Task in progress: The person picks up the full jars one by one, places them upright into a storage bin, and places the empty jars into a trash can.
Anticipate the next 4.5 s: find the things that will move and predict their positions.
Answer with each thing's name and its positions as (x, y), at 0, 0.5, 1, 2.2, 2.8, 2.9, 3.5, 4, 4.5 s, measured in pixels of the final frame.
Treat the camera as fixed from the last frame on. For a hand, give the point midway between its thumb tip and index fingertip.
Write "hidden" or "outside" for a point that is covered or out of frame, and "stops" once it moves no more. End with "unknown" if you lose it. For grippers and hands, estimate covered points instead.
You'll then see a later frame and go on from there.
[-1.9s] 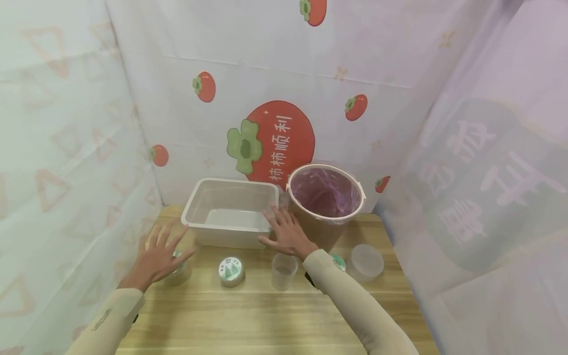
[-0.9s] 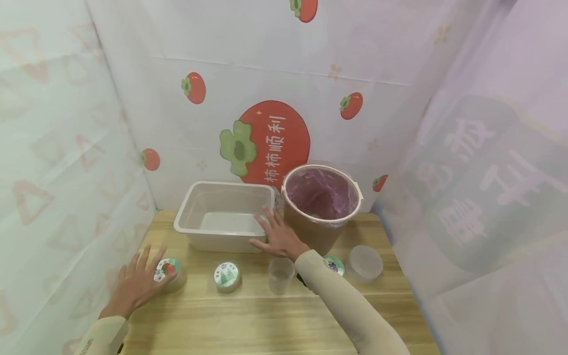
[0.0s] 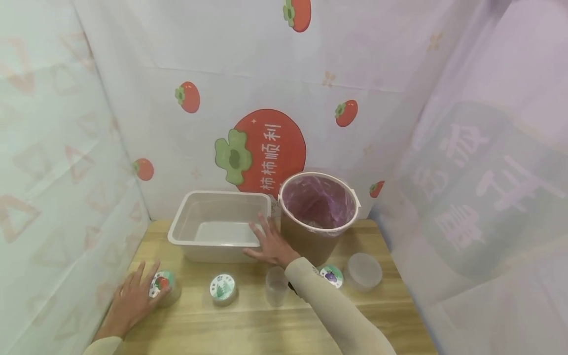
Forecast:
jar with strawberry label lid: (163, 286) (163, 285) (163, 286) (162, 205) (199, 211) (201, 213) (209, 220) (208, 230) (203, 235)
left hand: (162, 276) (165, 281) (166, 285) (167, 207) (201, 211) (203, 213) (211, 220) (212, 217) (205, 219)

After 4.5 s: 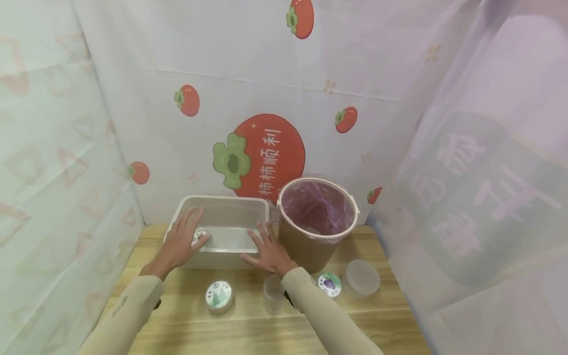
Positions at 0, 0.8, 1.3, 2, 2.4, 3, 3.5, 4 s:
jar with green leaf label lid: (219, 297) (219, 297) (219, 297) (220, 297) (217, 296) (208, 263) (212, 221) (228, 217)
left hand: (203, 224) (211, 276) (221, 294) (221, 297) (219, 297) (211, 263) (216, 222) (231, 216)

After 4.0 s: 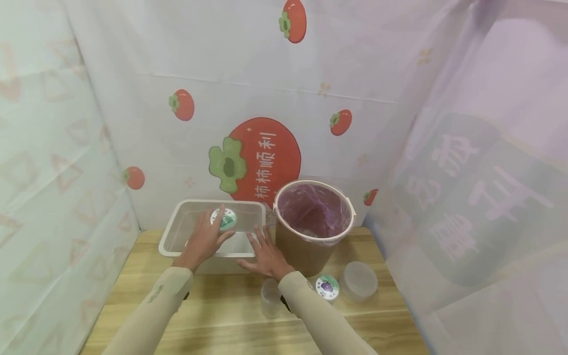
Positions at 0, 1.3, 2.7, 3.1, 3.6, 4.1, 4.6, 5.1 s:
jar with green leaf label lid: (224, 221) (229, 248) stops
left hand: (227, 219) (228, 223) (241, 233) (247, 235) (263, 246) (276, 259) (282, 274) (288, 288)
right hand: (242, 248) (243, 247) (249, 257) (254, 253) (276, 238) (314, 215) (336, 210) (340, 210)

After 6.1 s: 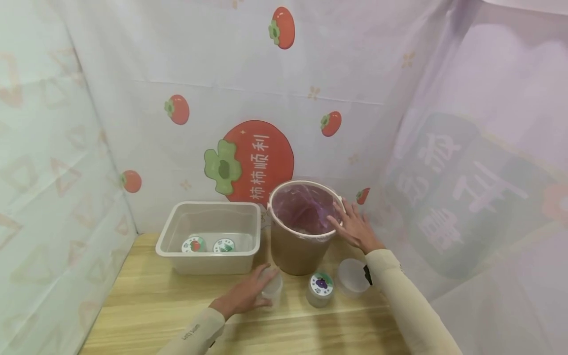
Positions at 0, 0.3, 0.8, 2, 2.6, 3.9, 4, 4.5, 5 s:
narrow empty clear jar: (272, 289) (269, 277) (266, 250) (287, 199) (292, 225) hidden hidden hidden hidden
left hand: (275, 289) (274, 277) (269, 249) (290, 193) (289, 199) (289, 213) unknown

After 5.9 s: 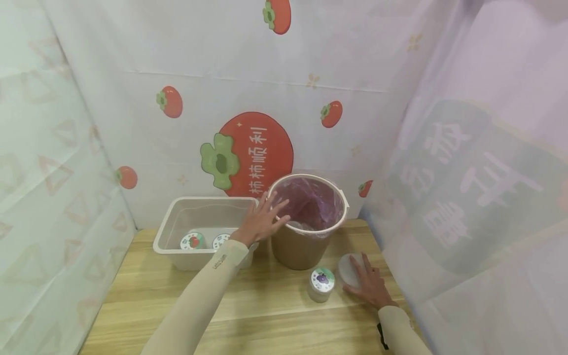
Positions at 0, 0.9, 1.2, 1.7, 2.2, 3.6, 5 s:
wide empty clear jar: (353, 272) (366, 243) (372, 228) (374, 202) (354, 183) (308, 222) (308, 222)
right hand: (349, 274) (367, 243) (374, 228) (376, 200) (350, 184) (319, 188) (354, 220)

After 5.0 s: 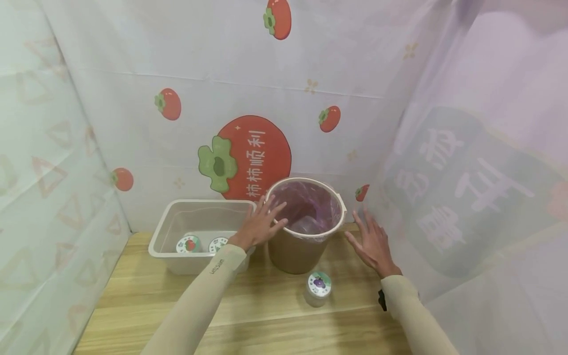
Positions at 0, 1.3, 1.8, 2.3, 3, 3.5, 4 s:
jar with grape label lid: (319, 287) (319, 287) (319, 287) (317, 286) (318, 286) (324, 281) (342, 262)
right hand: (351, 223) (330, 259) (319, 270) (313, 279) (314, 280) (321, 273) (340, 254)

